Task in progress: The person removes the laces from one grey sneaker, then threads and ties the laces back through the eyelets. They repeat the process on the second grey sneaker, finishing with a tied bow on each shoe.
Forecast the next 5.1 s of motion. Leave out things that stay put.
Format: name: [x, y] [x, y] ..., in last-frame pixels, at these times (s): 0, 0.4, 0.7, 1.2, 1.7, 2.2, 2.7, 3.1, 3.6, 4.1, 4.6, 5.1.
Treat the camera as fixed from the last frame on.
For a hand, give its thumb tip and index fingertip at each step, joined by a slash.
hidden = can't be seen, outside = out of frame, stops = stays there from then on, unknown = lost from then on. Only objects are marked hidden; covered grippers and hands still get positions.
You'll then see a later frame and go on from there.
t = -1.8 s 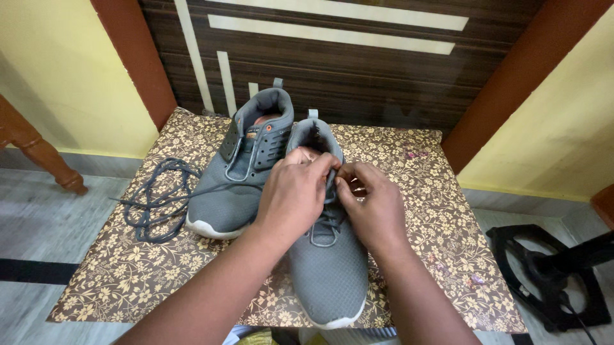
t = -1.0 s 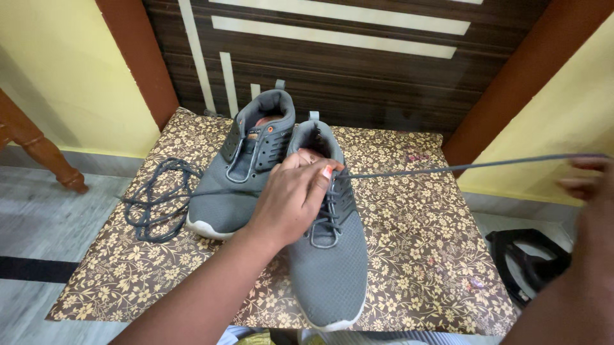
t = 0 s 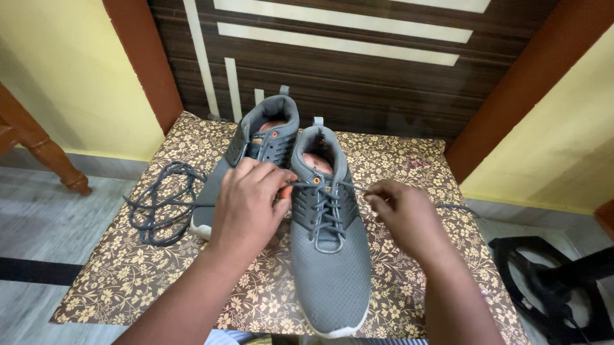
grey shoelace threaded in a sneaker: [329, 199] [328, 201] [341, 181] [333, 206] [332, 204] [328, 209] [327, 209] [328, 214] [324, 210] [318, 206] [323, 202] [320, 192]
left hand: [290, 192]/[289, 179] [277, 189]/[279, 178] [353, 243]/[363, 237] [362, 279]/[371, 274] [302, 177]/[319, 155] [304, 192]/[306, 170] [304, 199]/[301, 169] [304, 203]/[303, 173] [300, 185]/[295, 180] [280, 171]/[281, 169] [271, 155]/[274, 154] [1, 116]/[3, 113]
right hand: [369, 204]/[368, 201] [371, 205]/[374, 196] [389, 173]/[363, 185] [512, 143]/[498, 165] [466, 149]/[456, 146] [336, 193]/[337, 186] [326, 178]/[324, 166] [323, 183]/[317, 178] [324, 176]/[321, 164] [334, 198]/[336, 168] [352, 186]/[346, 178] [348, 187]/[348, 184]

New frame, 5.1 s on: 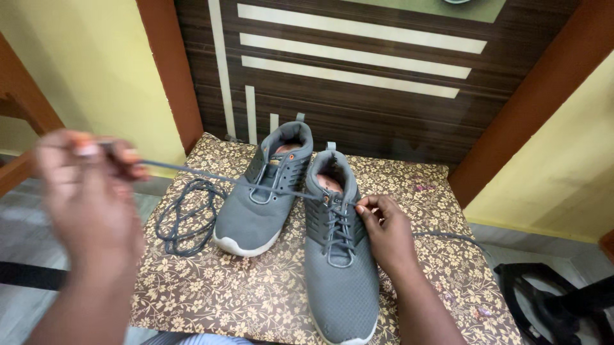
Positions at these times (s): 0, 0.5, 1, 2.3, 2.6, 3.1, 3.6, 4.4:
grey shoelace threaded in a sneaker: [336, 213] [340, 217] [339, 224] [336, 226] [336, 227] [336, 224] [341, 224] [346, 217]
left hand: [85, 143]/[87, 141] [138, 174]/[133, 173] [321, 209]/[311, 197] [328, 220]/[316, 204] [325, 216]/[315, 206] [313, 208]/[308, 205] [314, 211]/[310, 208] [333, 231]/[321, 241]
right hand: [359, 209]/[360, 206] [361, 210]/[361, 206] [361, 209]/[363, 206] [339, 221]/[345, 202] [346, 211]/[348, 202] [347, 217]/[348, 203] [370, 207]/[374, 204] [409, 223]/[396, 228]

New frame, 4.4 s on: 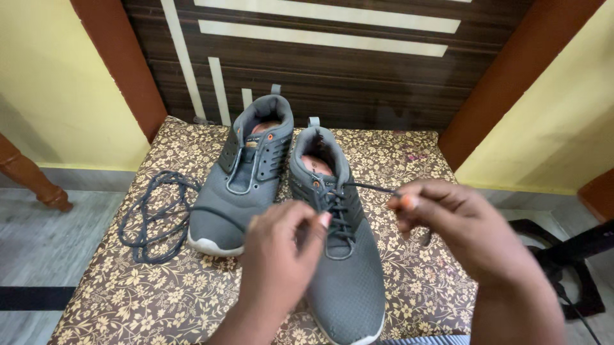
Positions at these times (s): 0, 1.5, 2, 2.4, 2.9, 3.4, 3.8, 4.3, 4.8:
grey shoelace threaded in a sneaker: [338, 201] [334, 208] [335, 209] [333, 209] [335, 209] [332, 211] [331, 210] [337, 211] [334, 213]
left hand: [324, 219]/[311, 230] [302, 196]/[310, 209] [329, 213]/[332, 213] [329, 219]/[326, 196] [326, 216]/[323, 211] [327, 215]/[321, 212] [325, 216]/[322, 214] [320, 211]/[314, 207] [325, 215]/[321, 210]
right hand: [409, 201]/[394, 208] [375, 212]/[367, 191] [347, 205]/[344, 195] [344, 197]/[340, 191] [447, 178]/[435, 143] [354, 223]/[345, 212] [342, 231]/[330, 205] [415, 230]/[416, 224] [346, 237]/[350, 215]

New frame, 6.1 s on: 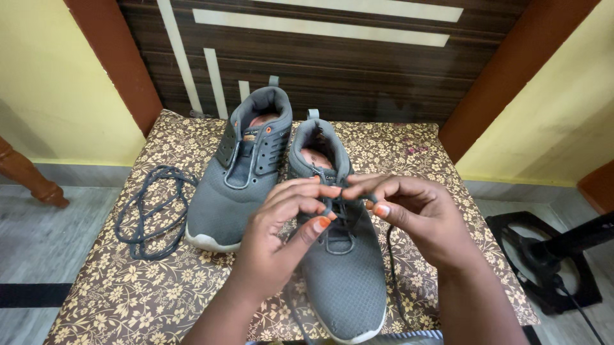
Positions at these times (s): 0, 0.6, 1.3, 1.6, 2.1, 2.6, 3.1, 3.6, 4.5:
grey shoelace threaded in a sneaker: [339, 204] [339, 209] [341, 201] [338, 213] [333, 208] [334, 207] [343, 192] [354, 192] [343, 184]
left hand: [329, 222]/[326, 218] [339, 231]/[331, 220] [326, 221]/[335, 209] [328, 221]/[320, 180] [319, 214]/[324, 202] [321, 212]/[305, 194] [337, 219]/[328, 209] [344, 214]/[353, 198] [328, 196]/[330, 181]
right hand: [377, 208]/[373, 207] [350, 220]/[341, 208] [358, 197]/[350, 188] [345, 205]/[355, 197] [341, 215]/[347, 201] [344, 208]/[334, 195] [360, 188]/[352, 178] [376, 175]/[361, 168] [364, 186]/[360, 158]

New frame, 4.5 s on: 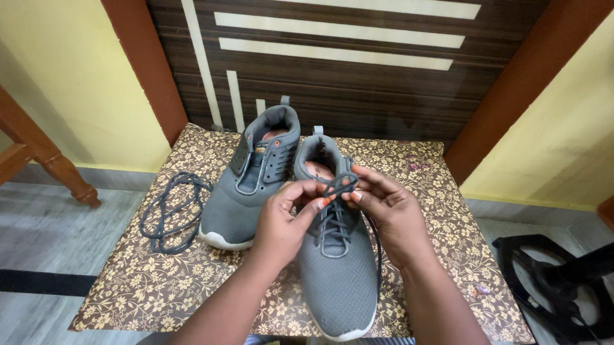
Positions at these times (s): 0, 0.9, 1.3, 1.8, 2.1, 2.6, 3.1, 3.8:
grey shoelace threaded in a sneaker: [339, 192] [324, 200] [322, 200] [337, 203] [336, 211] [329, 203] [334, 204] [338, 203]
left hand: [324, 202]/[326, 189] [314, 207]/[318, 201] [305, 201]/[308, 194] [323, 213]/[321, 206] [326, 220]/[329, 210] [317, 210]/[317, 200] [322, 210]/[324, 194] [329, 211]/[327, 198]
right hand: [358, 195]/[356, 170] [333, 220]/[333, 191] [338, 213]/[332, 197] [353, 196]/[348, 184] [336, 211]/[333, 201] [339, 208]/[334, 191] [347, 197]/[335, 190] [353, 188]/[338, 190]

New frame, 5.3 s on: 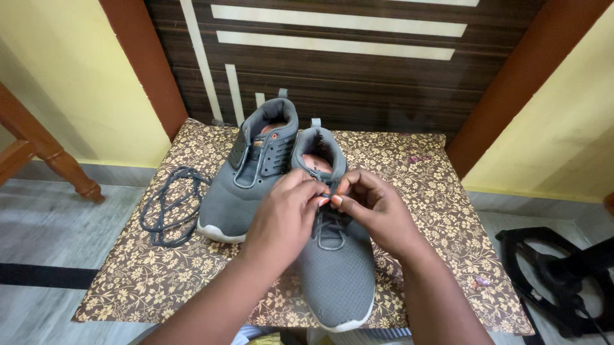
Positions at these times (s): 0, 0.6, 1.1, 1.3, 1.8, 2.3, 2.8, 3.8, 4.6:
left hand: [320, 200]/[323, 190] [321, 196]/[327, 202] [319, 190]/[327, 196] [325, 189]/[330, 199] [309, 192]/[319, 180] [279, 205]/[289, 203] [262, 213]/[273, 202] [311, 213]/[313, 193] [317, 214]/[318, 223]
right hand: [337, 200]/[339, 196] [325, 216]/[335, 199] [329, 206]/[337, 195] [338, 208]/[342, 198] [360, 195]/[358, 186] [374, 194]/[373, 186] [382, 200]/[384, 194] [363, 207]/[364, 194] [358, 212]/[354, 213]

